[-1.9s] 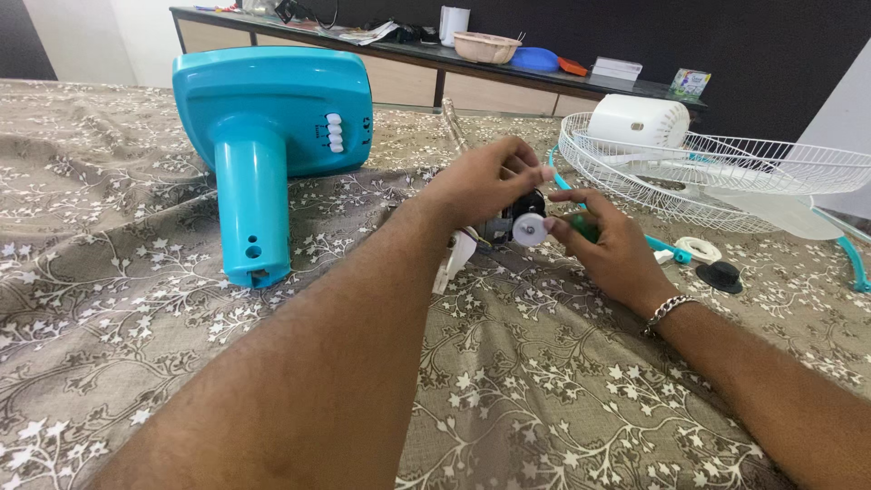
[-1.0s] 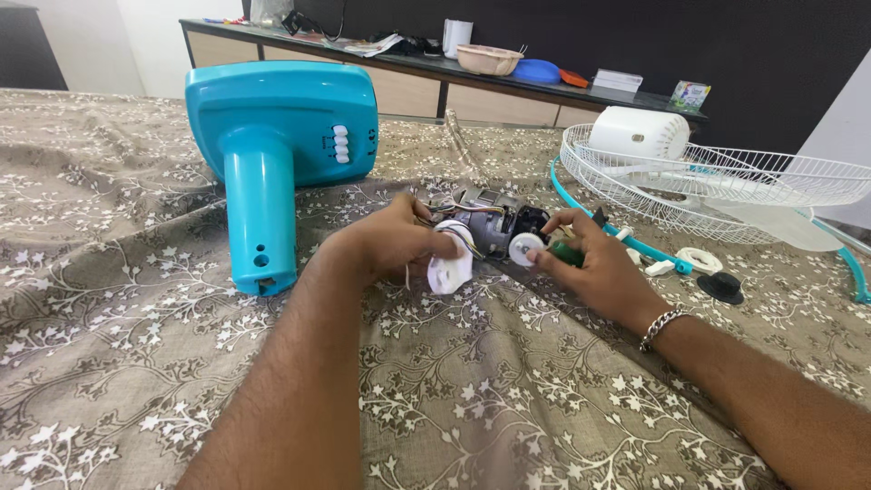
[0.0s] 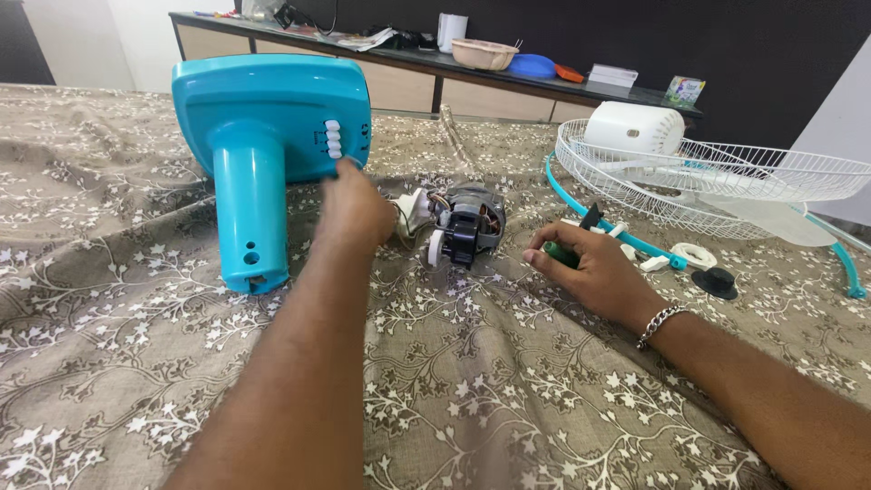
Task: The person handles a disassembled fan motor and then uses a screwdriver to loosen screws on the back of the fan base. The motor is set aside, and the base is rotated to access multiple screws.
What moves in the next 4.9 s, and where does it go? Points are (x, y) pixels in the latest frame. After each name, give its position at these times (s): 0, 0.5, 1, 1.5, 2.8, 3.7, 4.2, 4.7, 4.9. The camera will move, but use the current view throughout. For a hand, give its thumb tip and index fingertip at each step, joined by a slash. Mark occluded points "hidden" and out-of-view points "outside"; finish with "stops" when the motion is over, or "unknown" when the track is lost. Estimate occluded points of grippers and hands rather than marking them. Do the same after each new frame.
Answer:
fan motor with white gear and bracket: (464, 225) (464, 225) (485, 222) (466, 225) (485, 235) (471, 216) (504, 202) (483, 216) (482, 219)
green-handled screwdriver: (561, 255) (556, 260) (558, 262) (571, 242) (571, 252) (569, 250) (569, 246) (576, 246) (576, 247)
left hand: (376, 204)/(343, 171) (452, 154)/(407, 122) (496, 258)/(496, 195) (449, 251)/(436, 171) (514, 240)/(482, 183) (477, 198)/(453, 190) (525, 193)/(496, 162) (500, 208)/(455, 168) (503, 216)/(454, 169)
right hand: (529, 260)/(534, 257) (528, 269)/(526, 269) (526, 269)/(524, 266) (541, 245)/(541, 228) (534, 254)/(535, 256) (537, 257)/(549, 268) (543, 249)/(555, 252) (551, 253)/(567, 258) (551, 254)/(563, 252)

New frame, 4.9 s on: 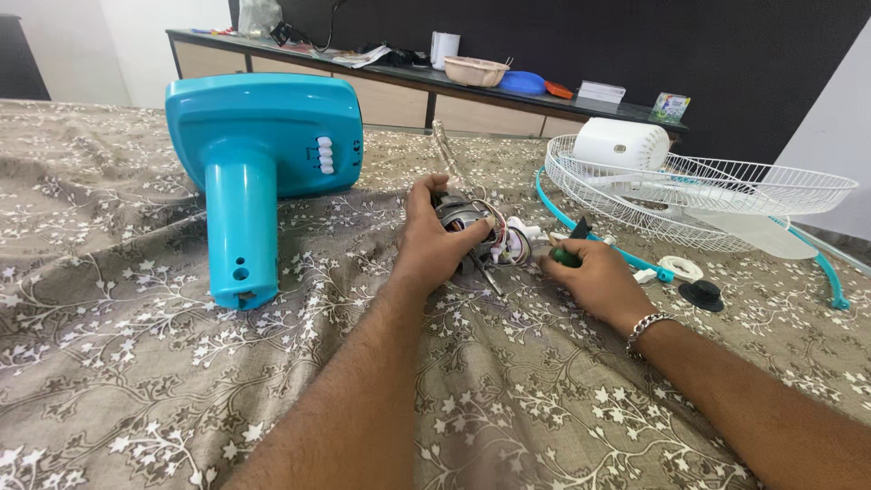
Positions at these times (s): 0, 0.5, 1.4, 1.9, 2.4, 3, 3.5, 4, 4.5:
fan motor with white gear and bracket: (471, 229) (463, 226) (470, 237) (467, 237) (473, 239) (473, 242) (486, 251) (481, 252) (488, 252)
green-handled screwdriver: (565, 256) (562, 258) (571, 250) (551, 288) (566, 251) stops
left hand: (491, 226)/(443, 179) (486, 210)/(442, 177) (446, 172)/(417, 178) (412, 175)/(405, 181) (457, 207)/(433, 209) (424, 217)/(434, 227) (466, 243)/(457, 280) (423, 215)/(425, 203) (460, 287)/(443, 209)
right hand: (540, 263)/(552, 261) (534, 265)/(543, 233) (541, 243)/(543, 237) (519, 302)/(523, 289) (535, 251)/(547, 242) (532, 248)/(535, 242) (530, 248)/(525, 218) (540, 255)/(536, 235) (536, 247)/(528, 230)

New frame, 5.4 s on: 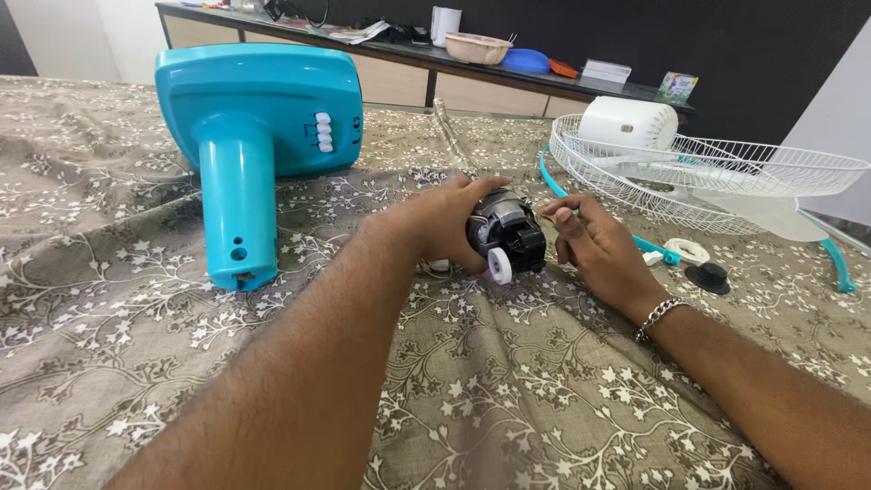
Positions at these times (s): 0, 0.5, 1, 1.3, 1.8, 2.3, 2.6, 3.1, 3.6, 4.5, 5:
fan motor with white gear and bracket: (506, 234) (508, 236) (468, 174) (440, 158) (414, 146) (483, 149) (483, 149) (483, 149) (483, 149) (483, 149) hidden
turquoise fan base with black underside: (253, 133) (253, 133) (253, 133) (253, 133) (253, 133) (253, 133) (253, 133) (379, 55) (566, 148) (575, 131) (508, 104)
green-handled screwdriver: hidden hidden (532, 263) (524, 282) hidden hidden hidden (585, 238) (595, 234) (620, 211) (628, 209)
left hand: (475, 281)/(505, 182) (475, 274)/(513, 190) (441, 218)/(457, 133) (414, 204)/(420, 117) (392, 194)/(384, 118) (410, 114)/(389, 67) (317, 163)/(232, 89) (344, 179)/(263, 91) (465, 191)/(488, 104) (467, 193)/(485, 188) (438, 166)/(420, 171)
right hand: (561, 210)/(548, 218) (561, 218)/(546, 226) (538, 245)/(519, 256) (528, 263)/(513, 272) (509, 281)/(507, 291) (536, 271)/(538, 294) (551, 262)/(548, 280) (567, 240)/(564, 235) (587, 242)/(572, 195) (585, 204)/(601, 171) (602, 199)/(584, 189)

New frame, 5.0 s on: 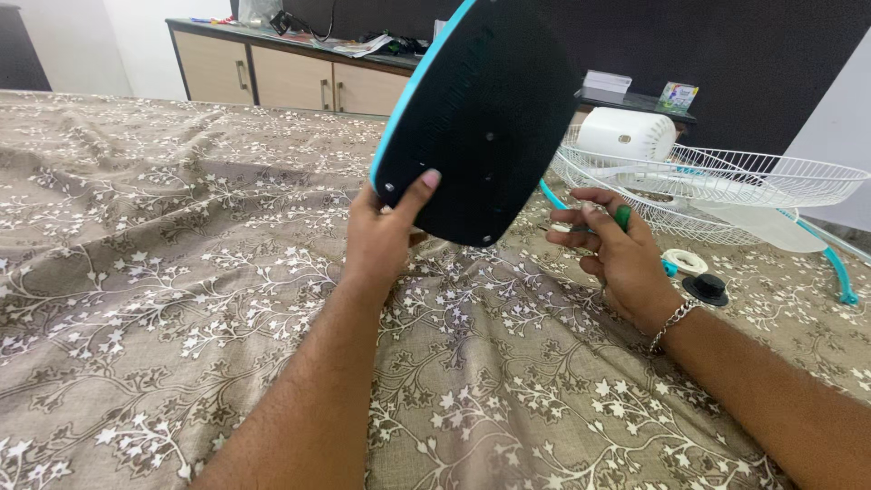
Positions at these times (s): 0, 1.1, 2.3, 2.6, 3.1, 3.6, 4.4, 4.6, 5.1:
turquoise fan base with black underside: (479, 122) (449, 169) (434, 132) (430, 128) (445, 132) (459, 136) (481, 137) (486, 136) (439, 133)
green-handled screwdriver: (619, 219) (575, 223) (535, 230) (540, 233) (525, 239) (528, 242) (542, 252) (541, 251) (549, 239)
small silver screw: hidden hidden (487, 220) (487, 220) (487, 220) (487, 220) (489, 237) (487, 238) (490, 228)
left hand: (430, 177)/(414, 181) (429, 181)/(396, 175) (475, 208)/(451, 198) (468, 199)/(455, 195) (473, 209)/(448, 196) (482, 213)/(450, 195) (490, 217)/(463, 192) (492, 217)/(462, 192) (474, 203)/(444, 196)
right hand: (594, 209)/(577, 199) (572, 219)/(558, 221) (540, 223)/(540, 228) (541, 224)/(541, 240) (530, 235)/(526, 260) (535, 238)/(531, 259) (526, 246)/(532, 246) (530, 253)/(551, 241) (531, 247)/(555, 235)

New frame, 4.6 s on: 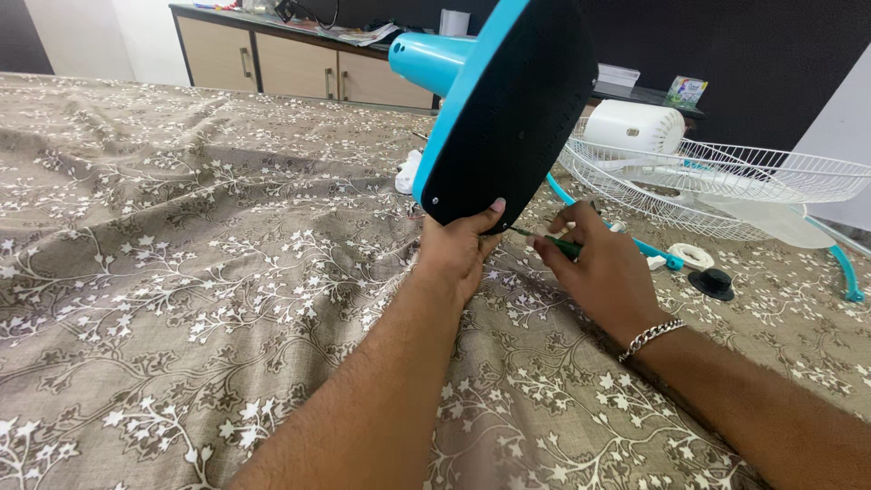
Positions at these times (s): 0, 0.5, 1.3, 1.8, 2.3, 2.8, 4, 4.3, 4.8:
turquoise fan base with black underside: (506, 117) (456, 114) (476, 111) (460, 119) (477, 121) stops
green-handled screwdriver: (551, 242) (561, 230) (565, 220) (559, 214) (566, 211) (560, 217) (567, 213) (569, 212) (602, 207)
small silver screw: (502, 225) (506, 214) (523, 215) (509, 216) (514, 225) (513, 227) (513, 224) (513, 224) (520, 220)
left hand: (502, 206)/(472, 180) (484, 191)/(453, 184) (492, 190)/(464, 186) (481, 195)/(456, 186) (494, 209)/(463, 194) (490, 207)/(463, 194) (488, 210)/(471, 199) (490, 211)/(469, 201) (496, 211)/(468, 195)
right hand: (540, 244)/(562, 232) (542, 238)/(566, 226) (560, 233)/(567, 204) (574, 224)/(562, 201) (578, 218)/(578, 174) (564, 227)/(564, 206) (582, 222)/(577, 199) (578, 218)/(590, 185) (607, 189)/(600, 189)

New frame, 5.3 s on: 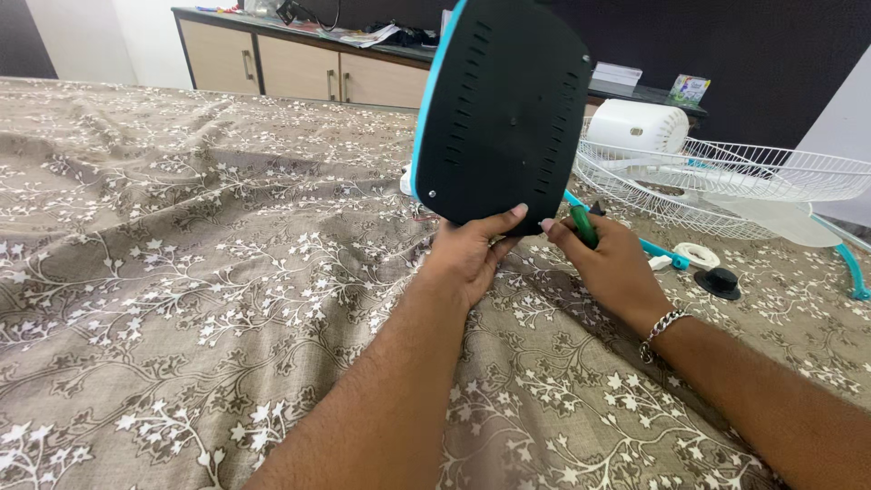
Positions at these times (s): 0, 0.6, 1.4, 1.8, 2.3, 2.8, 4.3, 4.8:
turquoise fan base with black underside: (504, 116) (536, 121) (471, 137) (440, 102) (532, 113) (500, 108) (433, 113) (432, 122)
green-handled screwdriver: (582, 226) (580, 228) (568, 245) (603, 209) (617, 233) (598, 234) (557, 219) (535, 233)
left hand: (521, 212)/(500, 197) (534, 225)/(512, 192) (435, 159)/(416, 160) (394, 141)/(387, 143) (456, 159)/(422, 136) (551, 210)/(535, 181) (494, 190)/(445, 181) (488, 200)/(454, 183)
right hand: (550, 227)/(561, 255) (553, 232)/(552, 253) (545, 268)/(556, 256) (574, 204)/(575, 213) (595, 191)/(601, 219) (579, 201)/(577, 221) (548, 230)/(546, 221) (542, 237)/(532, 236)

